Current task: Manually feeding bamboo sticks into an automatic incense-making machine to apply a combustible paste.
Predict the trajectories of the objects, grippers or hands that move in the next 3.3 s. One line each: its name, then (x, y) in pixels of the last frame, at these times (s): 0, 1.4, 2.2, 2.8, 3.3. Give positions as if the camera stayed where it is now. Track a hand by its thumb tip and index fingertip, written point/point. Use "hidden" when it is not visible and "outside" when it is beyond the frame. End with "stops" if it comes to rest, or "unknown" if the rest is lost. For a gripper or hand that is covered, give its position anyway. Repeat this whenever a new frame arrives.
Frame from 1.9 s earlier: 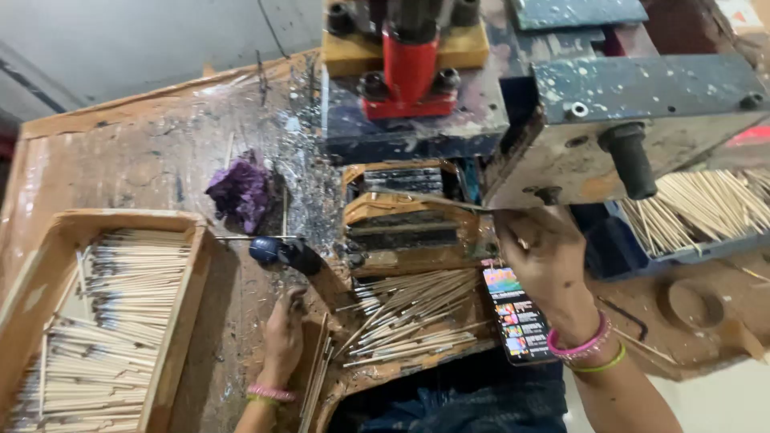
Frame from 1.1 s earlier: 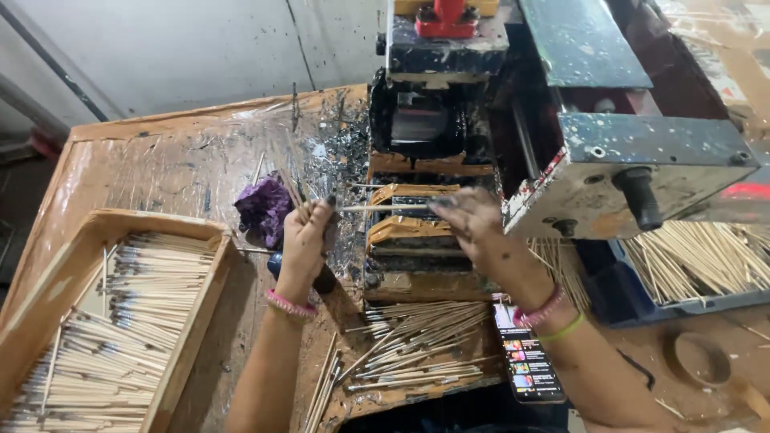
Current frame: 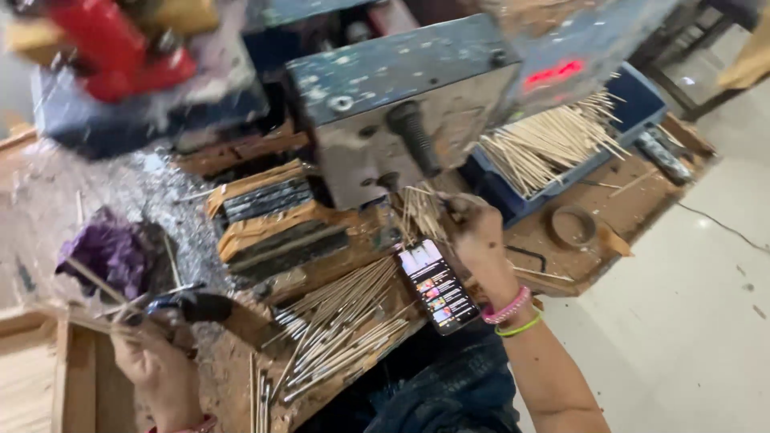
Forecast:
thin bamboo stick: hidden hidden (296, 275) (234, 194) (228, 193)
thin bamboo stick: hidden hidden (255, 281) (127, 186) hidden
left hand: (129, 326)/(154, 322) (158, 212)/(168, 225) (248, 306)/(256, 317) (171, 205)/(176, 223) (143, 225)/(164, 225)
right hand: (442, 212)/(441, 199) (338, 192)/(325, 176) (344, 250)/(331, 240) (331, 213)/(289, 181) (339, 203)/(305, 184)

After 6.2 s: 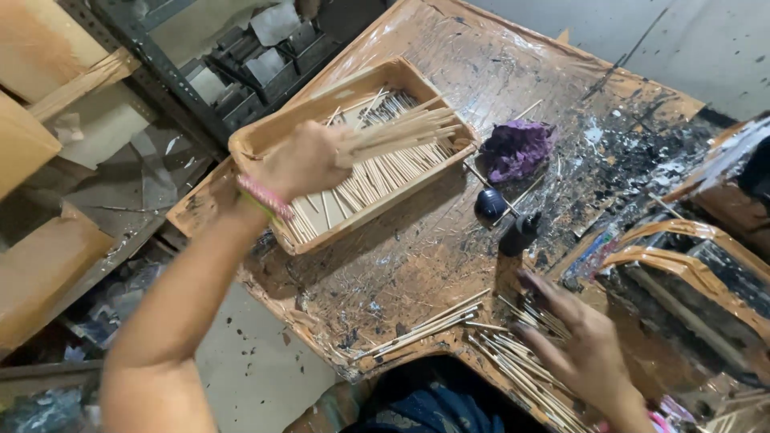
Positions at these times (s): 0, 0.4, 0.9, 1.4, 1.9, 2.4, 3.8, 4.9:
bundle of bamboo sticks: (391, 135) (465, 264) (472, 268) (551, 297) (494, 273) (526, 280) (706, 116) (652, 289)
thin bamboo stick: hidden hidden hidden hidden hidden (566, 290) (721, 201) hidden
left hand: (355, 164)/(357, 158) (464, 286)/(468, 263) (475, 284)/(465, 241) (540, 326)/(567, 308) (488, 291)/(499, 280) (521, 309)/(542, 293) (696, 183)/(699, 176) (612, 309)/(644, 292)
right hand: (528, 332)/(540, 277) (440, 271)/(452, 249) (446, 270)/(474, 231) (624, 323)/(630, 292) (479, 282)/(520, 245) (576, 295)/(570, 273) outside (762, 360)/outside

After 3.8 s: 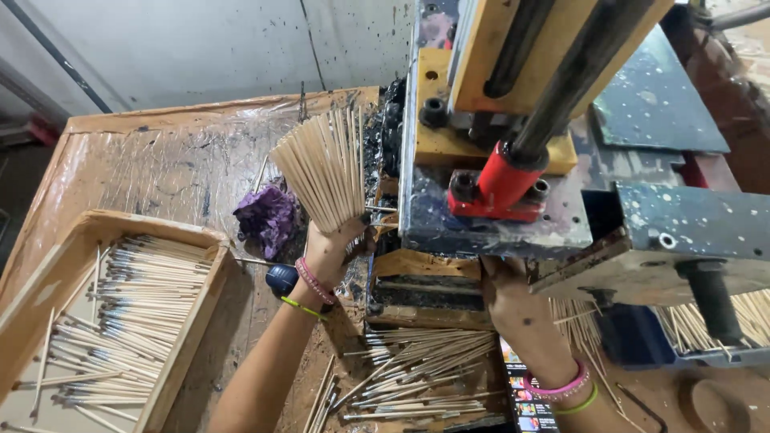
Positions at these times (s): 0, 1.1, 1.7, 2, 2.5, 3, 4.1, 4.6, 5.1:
bundle of bamboo sticks: (325, 174) (393, 328) (310, 179) (270, 162) (249, 284) (261, 313) (285, 193) (326, 171) (321, 172)
thin bamboo stick: hidden hidden hidden hidden hidden (335, 280) (403, 240) (423, 227) (423, 228)
left hand: (361, 224)/(360, 215) (381, 369)/(389, 339) (347, 223)/(345, 212) (340, 232)/(339, 221) (306, 304)/(301, 290) (319, 339)/(318, 327) (339, 245)/(339, 239) (361, 221)/(359, 215) (359, 221)/(358, 214)
right hand: (489, 278)/(485, 256) (480, 331)/(476, 305) (488, 292)/(475, 269) (488, 282)/(489, 258) (577, 340)/(583, 338) (577, 318)/(583, 312) (486, 274)/(476, 257) (496, 262)/(474, 227) (496, 273)/(480, 239)

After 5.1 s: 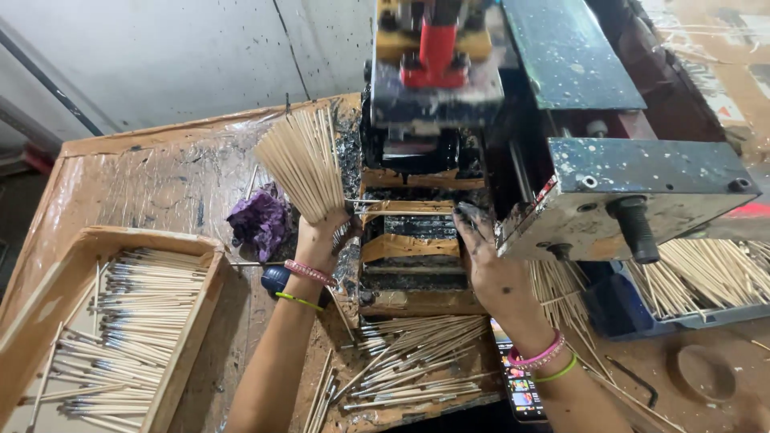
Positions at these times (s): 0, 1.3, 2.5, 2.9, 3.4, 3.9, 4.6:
bundle of bamboo sticks: (306, 166) (363, 294) hidden hidden (278, 167) (302, 162) (269, 282)
thin bamboo stick: hidden hidden hidden hidden (388, 211) (364, 211) hidden
left hand: (345, 211)/(344, 205) (374, 335)/(382, 289) (534, 257)/(542, 241) (450, 288)/(458, 268) (332, 215)/(327, 209) (348, 210)/(345, 202) (337, 274)/(337, 262)
right hand: (479, 251)/(462, 220) (473, 301)/(466, 279) (493, 237)/(487, 226) (506, 286)/(515, 257) (460, 231)/(434, 208) (475, 254)/(464, 234) (535, 284)/(540, 263)

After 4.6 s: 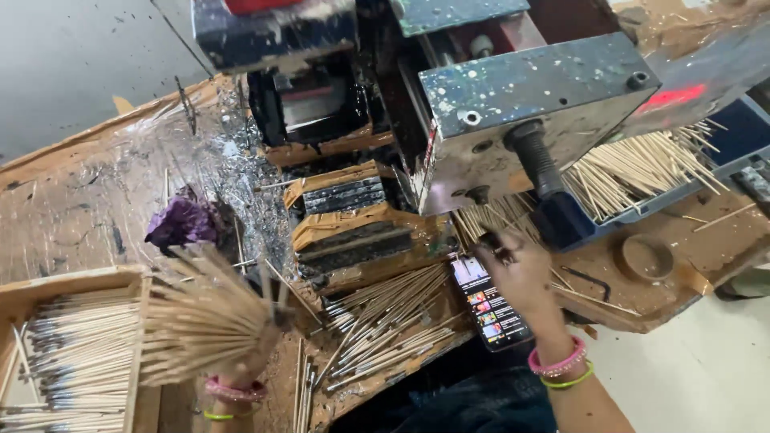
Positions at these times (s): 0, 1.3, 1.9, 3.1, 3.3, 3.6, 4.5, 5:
bundle of bamboo sticks: (205, 322) (163, 198) (343, 322) (202, 244) (189, 272) (326, 301) (190, 169) (165, 234)
thin bamboo stick: hidden hidden (391, 307) (321, 224) (506, 214) hidden hidden hidden
thin bamboo stick: hidden hidden hidden hidden hidden (392, 289) (285, 203) (347, 212)
left hand: (280, 290)/(277, 277) (242, 225)/(235, 217) (329, 353)/(330, 333) (266, 290)/(253, 274) (289, 352)/(285, 335) (326, 341)/(326, 318) (259, 204)/(255, 199) (241, 252)/(234, 246)
right hand: (480, 249)/(481, 226) (407, 228)/(391, 209) (430, 287)/(418, 271) (425, 240)/(421, 236) (507, 238)/(502, 227) (425, 284)/(414, 256) (414, 211)/(386, 183) (428, 228)/(426, 222)

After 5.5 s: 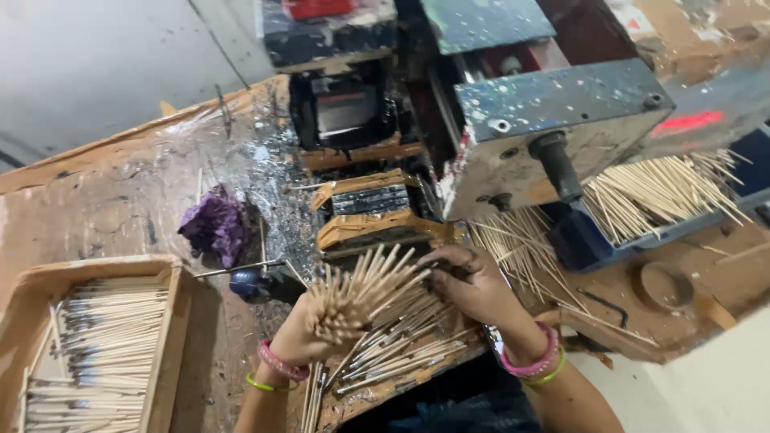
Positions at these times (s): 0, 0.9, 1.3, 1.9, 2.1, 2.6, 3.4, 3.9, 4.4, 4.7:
bundle of bamboo sticks: (355, 298) (238, 151) (233, 147) (355, 292) (229, 229) (231, 155) (259, 306) (200, 187) (234, 155) (229, 152)
thin bamboo stick: (399, 291) (308, 198) (342, 185) hidden hidden hidden hidden hidden hidden hidden
thin bamboo stick: hidden hidden hidden (407, 285) (348, 253) (312, 192) hidden hidden hidden hidden
thin bamboo stick: hidden hidden hidden hidden hidden hidden (338, 265) (327, 215) (307, 191) (304, 187)
left hand: (348, 332)/(346, 322) (287, 195)/(285, 193) (287, 196)/(286, 192) (344, 325)/(356, 303) (285, 270)/(283, 252) (286, 194)/(282, 185) (318, 301)/(310, 307) (270, 229)/(267, 217) (289, 192)/(287, 186) (283, 196)/(282, 193)
right hand: (435, 278)/(425, 262) (424, 220)/(404, 193) (412, 194)/(394, 173) (441, 274)/(432, 257) (409, 248)/(399, 235) (415, 211)/(396, 184) (482, 263)/(478, 238) (398, 216)/(375, 202) (420, 206)/(400, 180) (417, 206)/(395, 177)

